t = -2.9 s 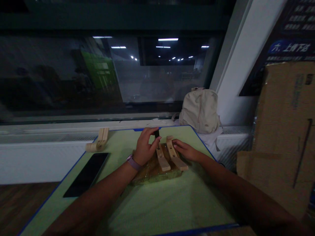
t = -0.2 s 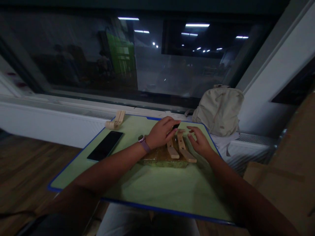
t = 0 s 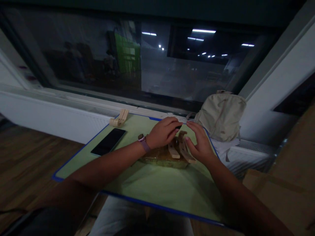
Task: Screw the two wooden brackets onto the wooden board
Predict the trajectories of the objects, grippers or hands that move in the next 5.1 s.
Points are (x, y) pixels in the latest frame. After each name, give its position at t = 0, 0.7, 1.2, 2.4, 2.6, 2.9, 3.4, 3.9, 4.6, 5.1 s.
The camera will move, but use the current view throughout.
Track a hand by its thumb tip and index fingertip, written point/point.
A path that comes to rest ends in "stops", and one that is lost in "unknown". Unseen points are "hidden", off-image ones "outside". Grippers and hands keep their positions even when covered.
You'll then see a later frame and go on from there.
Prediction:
small black-handled screwdriver: (179, 127) (177, 129) (177, 129) (180, 122) (176, 122) (172, 120) (171, 124) stops
left hand: (178, 131)/(184, 126) (149, 135)/(147, 126) (146, 133)/(142, 124) (180, 123)/(176, 124) (180, 125)/(177, 123) (176, 122)/(176, 119) (174, 124)/(172, 119) (170, 122)/(171, 119) (170, 121)/(172, 118) (171, 122)/(173, 116)
right hand: (186, 137)/(185, 124) (175, 127)/(170, 127) (176, 128)/(172, 128) (186, 126)/(185, 121) (192, 129)/(192, 127) (188, 137)/(181, 138) (189, 138)/(179, 137) (190, 139)/(179, 138) stops

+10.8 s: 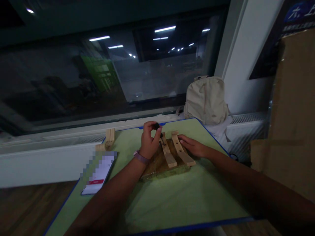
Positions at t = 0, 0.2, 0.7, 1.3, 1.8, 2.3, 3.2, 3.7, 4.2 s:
left hand: (159, 128)/(156, 123) (160, 128)/(156, 123) (160, 129)/(160, 122) (158, 128)/(158, 120) (160, 128)/(160, 122) (162, 128)/(161, 123) (159, 127)/(160, 121) (162, 128)/(162, 121) (166, 130)/(162, 124)

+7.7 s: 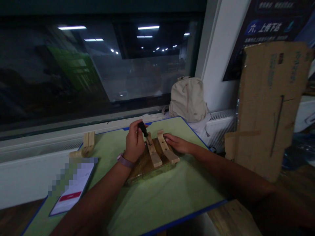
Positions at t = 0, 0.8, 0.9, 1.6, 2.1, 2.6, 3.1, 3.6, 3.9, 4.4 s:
left hand: (141, 129)/(141, 120) (142, 128)/(142, 121) (143, 129)/(142, 121) (146, 129)/(144, 123) (145, 129)/(143, 123) (142, 128)/(143, 120) (143, 128)/(144, 120) (148, 129)/(145, 122) (143, 129)/(144, 119) (141, 128)/(142, 119)

